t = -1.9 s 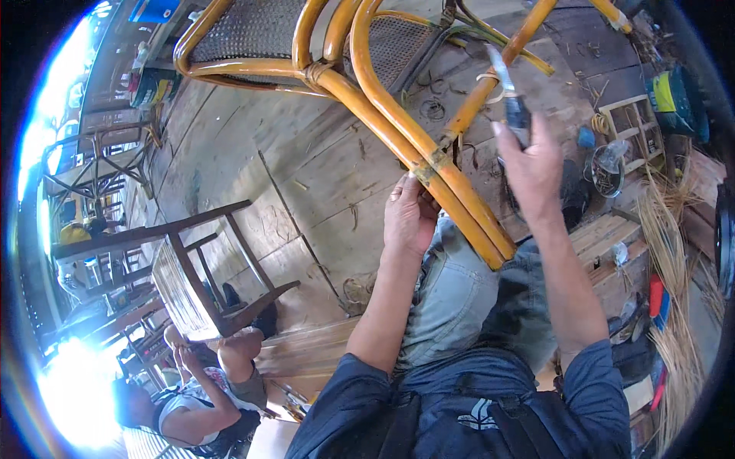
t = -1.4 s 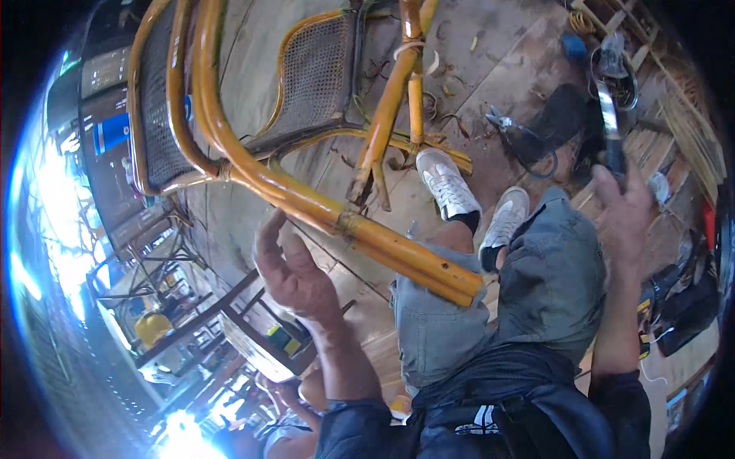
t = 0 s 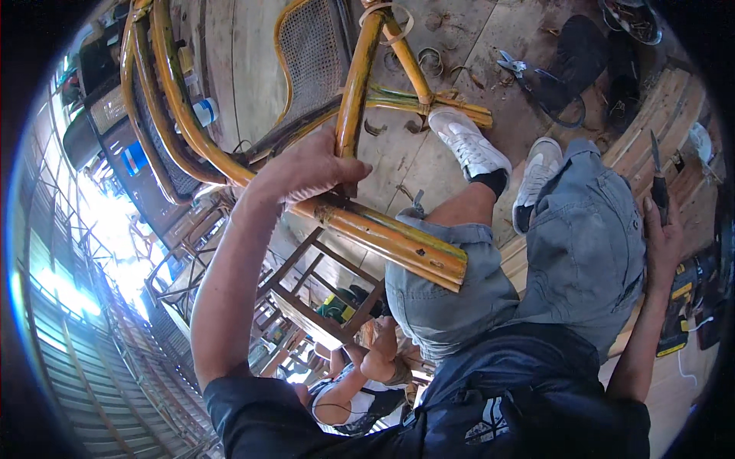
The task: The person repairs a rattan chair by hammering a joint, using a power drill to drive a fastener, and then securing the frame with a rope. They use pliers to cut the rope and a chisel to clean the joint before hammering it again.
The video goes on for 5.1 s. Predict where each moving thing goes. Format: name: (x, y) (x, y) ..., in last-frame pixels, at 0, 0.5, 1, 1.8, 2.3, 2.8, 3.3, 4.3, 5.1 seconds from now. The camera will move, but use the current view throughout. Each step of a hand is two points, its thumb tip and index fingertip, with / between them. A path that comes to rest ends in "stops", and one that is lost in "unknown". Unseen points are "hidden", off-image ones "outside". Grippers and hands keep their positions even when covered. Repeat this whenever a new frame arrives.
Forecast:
rattan chair: (281, 126) (275, 133) (271, 126) (268, 126) (275, 127) (273, 123) (310, 69) (269, 127) (278, 100)
black-handled knife: (658, 178) (664, 199) (672, 205) (677, 218) (697, 257) (702, 267) (697, 251) (701, 199) (706, 218)
left hand: (367, 173)/(354, 156) (364, 168)/(353, 165) (366, 174)/(352, 171) (373, 167)/(355, 172) (369, 177)/(352, 160) (369, 177)/(351, 173) (350, 167)/(346, 160) (360, 108)/(358, 144) (360, 162)/(352, 149)
right hand: (649, 199)/(653, 189) (655, 218)/(660, 206) (662, 223)/(662, 217) (670, 235)/(675, 223) (687, 269)/(698, 265) (693, 272)/(703, 269) (694, 268)/(706, 262) (706, 222)/(715, 205) (707, 233)/(717, 217)

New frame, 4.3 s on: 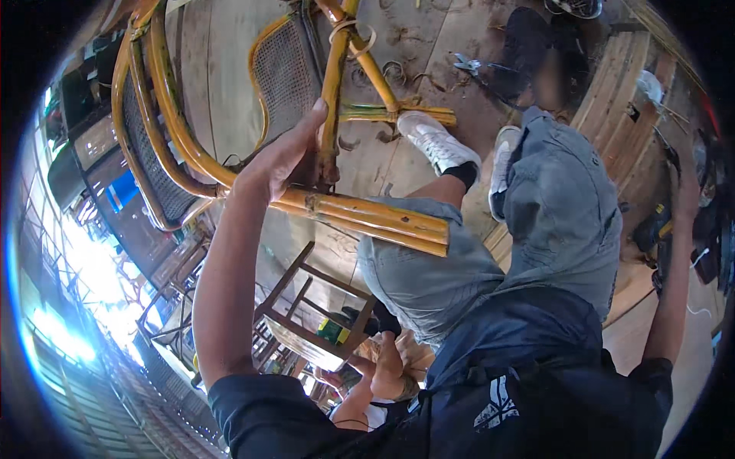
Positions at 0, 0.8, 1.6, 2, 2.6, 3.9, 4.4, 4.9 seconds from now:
rattan chair: (258, 132) (264, 110) (275, 77) (261, 121) (264, 124) (271, 132) (270, 135) (271, 126)
black-handled knife: (668, 147) (678, 162) (666, 155) hidden hidden hidden hidden hidden
rusty pliers: hidden hidden hidden (635, 283) (612, 306) (374, 210) (382, 218) (375, 209)
left hand: (337, 108)/(337, 143) (341, 160)/(332, 151) (324, 165)/(317, 155) (341, 170)/(334, 158) (340, 169)/(332, 158) (340, 175)/(333, 163) (335, 177)/(327, 165) (331, 172)/(309, 174)
right hand: (677, 164)/(682, 145) (681, 173)/(687, 153) (645, 257)/(631, 254) (645, 285)/(642, 275) (606, 314)/(611, 290) (410, 210)/(401, 203) (412, 220)/(414, 216) (412, 214)/(406, 210)

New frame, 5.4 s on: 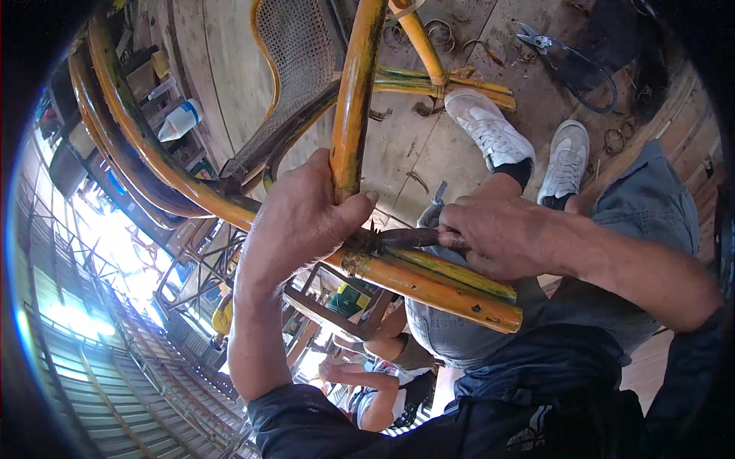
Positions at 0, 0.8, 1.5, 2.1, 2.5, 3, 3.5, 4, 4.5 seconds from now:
rattan chair: (276, 126) (275, 141) (278, 132) (273, 139) (272, 141) (281, 140) (267, 161) (279, 139) (257, 169)
rusty pliers: (420, 238) (419, 227) (430, 240) (427, 238) (417, 233) (492, 175) (541, 123) (482, 271) (492, 261)
left hand: (365, 197)/(333, 190) (365, 195)/(340, 188) (364, 193)/(338, 179) (369, 193)/(345, 170) (370, 189)/(343, 179) (371, 193)/(357, 174) (391, 181)/(364, 174) (393, 186)/(366, 185) (400, 176)/(370, 172)
right hand: (451, 251)/(455, 241) (454, 237)/(449, 222) (466, 250)/(468, 242) (477, 263)/(477, 247) (471, 252)/(466, 236) (522, 217)/(517, 200) (540, 158)/(544, 144) (490, 332)/(508, 277) (489, 308)/(505, 276)

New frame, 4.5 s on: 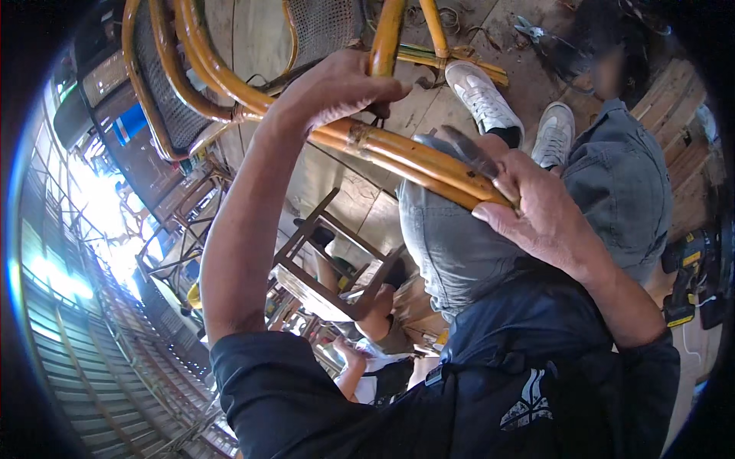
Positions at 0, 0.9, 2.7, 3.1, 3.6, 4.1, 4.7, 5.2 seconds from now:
rattan chair: (293, 63) (312, 93) (333, 73) (349, 54) (344, 52) (329, 49) (315, 84) (316, 91)
rusty pliers: (482, 163) (512, 219) (537, 222) (531, 224) (520, 221) (563, 175) (551, 180) (543, 188)
left hand: (406, 91)/(379, 97) (437, 137)/(409, 130) (429, 150)/(387, 153) (437, 151)/(396, 158) (434, 157)/(392, 157) (419, 172)/(385, 161) (435, 151)/(414, 124) (440, 158)/(415, 138)
right hand: (481, 211)/(495, 178) (502, 251)/(522, 231) (506, 260)/(528, 222) (505, 268)/(525, 224) (505, 277)/(517, 223) (543, 214)/(545, 201) (535, 233)/(534, 211) (529, 243)/(532, 211)

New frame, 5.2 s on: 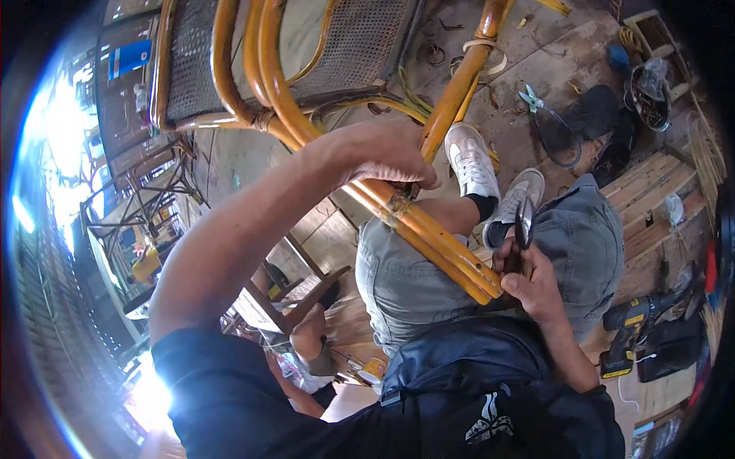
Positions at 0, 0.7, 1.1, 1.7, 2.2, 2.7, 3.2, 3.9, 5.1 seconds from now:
rattan chair: (339, 86) (346, 85) (407, 37) (439, 25) (371, 44) (342, 76) (342, 90) (357, 72) (354, 80)
rusty pliers: (521, 235) (474, 270) (599, 320) (582, 352) hidden hidden hidden hidden hidden
hammer with black grip: hidden hidden hidden (576, 337) (566, 342) (587, 307) (492, 264) (508, 247) (498, 244)
left hand: (436, 187)/(412, 162) (418, 182)/(404, 152) (395, 179)/(396, 144) (401, 184)/(403, 147) (405, 171)/(406, 144) (404, 183)/(386, 166) (397, 182)/(374, 160) (405, 174)/(361, 168) (399, 171)/(367, 167)
right hand: (498, 281)/(502, 254) (464, 300)/(477, 274) (580, 335)/(590, 327) (616, 332)/(617, 326) (566, 326)/(575, 317) (577, 319)/(563, 296) (478, 265)/(475, 281) (494, 259)/(492, 267) (509, 246)/(487, 266)

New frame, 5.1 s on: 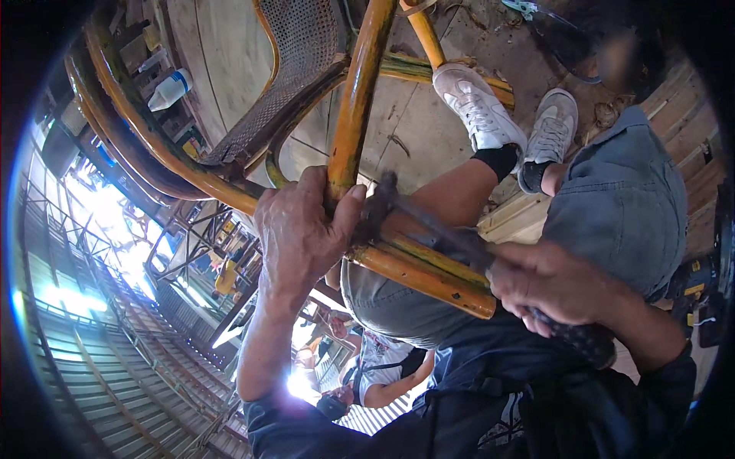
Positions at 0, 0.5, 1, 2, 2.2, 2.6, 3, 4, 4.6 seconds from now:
rattan chair: (264, 120) (263, 125) (264, 130) (268, 123) (267, 120) (270, 122) (270, 117) (269, 118) (264, 155)
hammer with black grip: (485, 262) (489, 246) (535, 171) (483, 269) (555, 185) (548, 189) (545, 187) (502, 242) (504, 238)
left hand: (357, 191)/(326, 196) (357, 191)/(327, 189) (358, 192)/(328, 191) (356, 191)/(330, 192) (357, 193)/(329, 193) (359, 194)/(329, 193) (358, 194)/(330, 193) (359, 195)/(329, 191) (367, 180)/(339, 184)
right hand: (501, 261)/(487, 273) (512, 242)/(507, 265) (557, 193)/(533, 205) (516, 270)/(509, 288) (571, 188)/(552, 215) (569, 184)/(550, 224) (560, 194)/(548, 229) (524, 238)/(519, 276) (515, 211)/(514, 244)

